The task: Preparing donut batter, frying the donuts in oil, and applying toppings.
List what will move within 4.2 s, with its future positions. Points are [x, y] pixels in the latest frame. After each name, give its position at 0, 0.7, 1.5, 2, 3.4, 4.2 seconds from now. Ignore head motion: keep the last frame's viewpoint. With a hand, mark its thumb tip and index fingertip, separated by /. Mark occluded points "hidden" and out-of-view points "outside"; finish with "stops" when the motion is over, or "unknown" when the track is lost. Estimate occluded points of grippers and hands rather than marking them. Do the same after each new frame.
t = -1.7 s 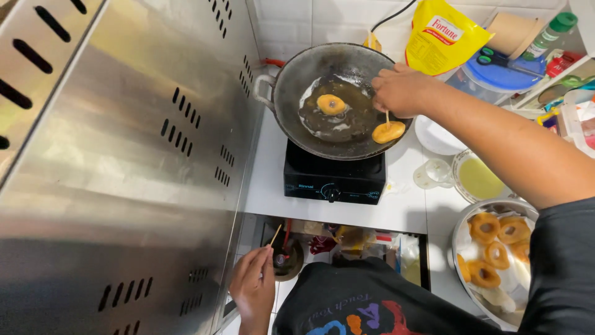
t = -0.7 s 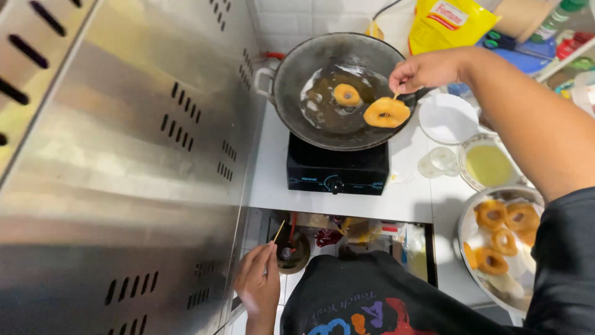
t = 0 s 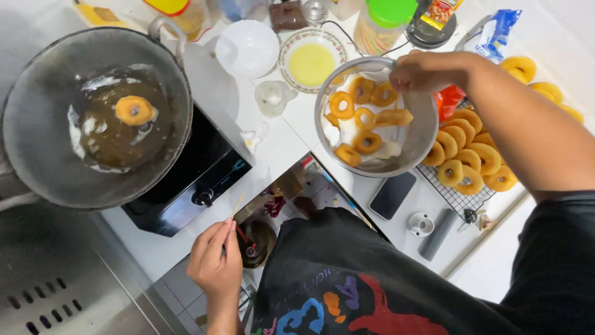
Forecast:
fried ring donut: [394, 117] [398, 142] stops
fried ring donut: [134, 110] [134, 110] [134, 110] [134, 110] [171, 124] [368, 78]
thin wooden skewer: [401, 99] [405, 114] [249, 106] hidden [158, 109] [386, 74]
thin wooden skewer: [237, 207] [254, 196] [212, 229] outside [160, 306] [205, 245]
left hand: [231, 223]/[230, 222] [247, 214]/[246, 213] [214, 246]/[213, 242] outside [173, 317]/[168, 315] [205, 253]/[202, 252]
right hand: [411, 83]/[405, 92] [405, 99]/[400, 93] [276, 99]/[272, 97] [136, 101]/[142, 93] [159, 100]/[162, 101] [400, 74]/[393, 74]

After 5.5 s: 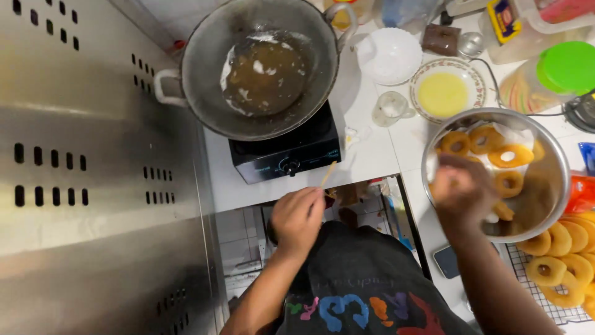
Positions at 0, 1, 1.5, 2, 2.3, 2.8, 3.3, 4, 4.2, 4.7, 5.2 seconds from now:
thin wooden skewer: [328, 174] [368, 151] [368, 151] hidden hidden hidden hidden hidden hidden hidden hidden
left hand: [321, 190]/[323, 191] [380, 201]/[397, 205] outside/[431, 332] outside outside outside outside outside outside outside outside
right hand: [451, 162]/[448, 161] [365, 228]/[377, 195] outside/[431, 299] outside outside outside outside outside outside outside outside

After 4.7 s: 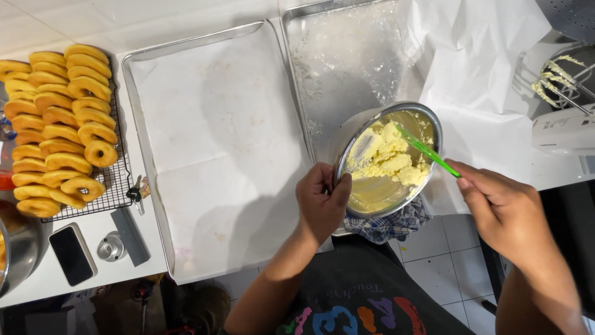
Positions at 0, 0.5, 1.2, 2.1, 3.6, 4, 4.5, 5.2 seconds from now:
small steel bowl of creamed butter: [386, 160] [417, 171] [403, 173] [409, 181] [389, 188] [383, 193] [356, 271] outside
green silicone spatula: [428, 152] [520, 175] [443, 212] [421, 202] [461, 178] [421, 179] [431, 276] outside
left hand: [347, 175]/[331, 192] [359, 226]/[336, 243] [356, 230]/[334, 253] [360, 232]/[342, 253] [329, 227]/[321, 251] [327, 235]/[319, 256] [304, 306]/[298, 322] outside
right hand: [464, 185]/[452, 161] [570, 226]/[557, 197] [493, 266]/[480, 231] [467, 224]/[444, 206] [536, 224]/[501, 200] [496, 237]/[469, 214] [528, 327]/[491, 312] outside

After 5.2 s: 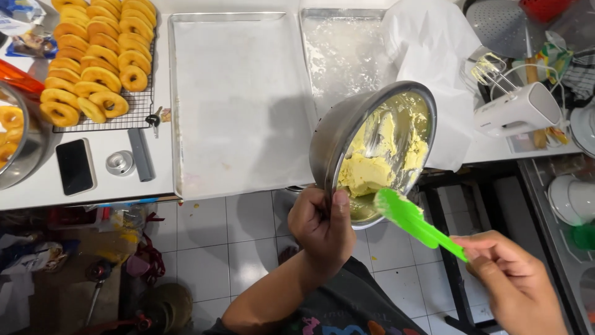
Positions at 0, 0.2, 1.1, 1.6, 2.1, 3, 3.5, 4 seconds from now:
small steel bowl of creamed butter: [375, 154] [396, 170] [441, 178] [534, 151] outside [387, 88] [380, 88] [380, 88]
green silicone spatula: [420, 228] [446, 205] [418, 246] [548, 191] outside [520, 116] [452, 115] [438, 111]
left hand: [338, 195]/[329, 217] [354, 211]/[342, 231] [401, 230]/[381, 239] [480, 219]/[446, 217] [575, 165]/[528, 169] [358, 99]/[362, 114] [415, 99]/[396, 78] [425, 118]/[426, 91]
right hand: [472, 252]/[452, 241] [469, 248]/[467, 225] [453, 286]/[445, 252] [572, 233]/[575, 207] outside [532, 146]/[526, 142] [470, 139]/[464, 137] [457, 134]/[449, 131]

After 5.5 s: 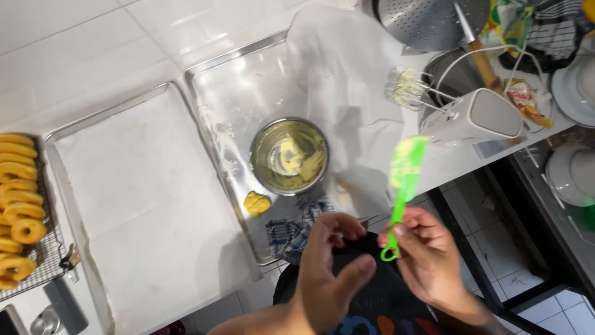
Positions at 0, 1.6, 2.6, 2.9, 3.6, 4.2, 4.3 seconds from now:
small steel bowl of creamed butter: [289, 156] [283, 154] [300, 165] [300, 166] [275, 154] stops
green silicone spatula: [403, 186] [206, 146] [259, 141] [260, 141] [200, 151] [253, 179] [260, 187]
white electric hand mixer: [472, 117] [410, 147] [325, 206] [333, 204] [322, 184] [324, 170] [325, 175]
left hand: [368, 272]/[364, 235] [241, 153]/[239, 164] [268, 162]/[268, 171] [270, 162]/[269, 169] [236, 164]/[227, 177] [333, 190]/[309, 176] [319, 193]/[294, 187]
right hand: [396, 232]/[397, 214] [458, 154]/[466, 186] [374, 203]/[367, 226] [383, 199]/[369, 220] [320, 209]/[331, 170] [464, 46]/[462, 31] [500, 12]/[484, 11]

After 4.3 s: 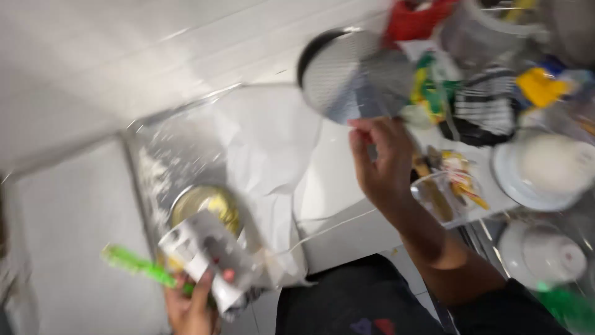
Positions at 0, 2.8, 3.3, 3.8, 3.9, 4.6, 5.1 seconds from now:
green silicone spatula: [144, 266] hidden hidden [160, 251] [166, 261] [89, 221] [149, 185]
white electric hand mixer: [212, 258] hidden hidden [221, 249] [219, 252] [208, 253] [204, 270]
right hand: [356, 132]/[348, 125] outside unknown

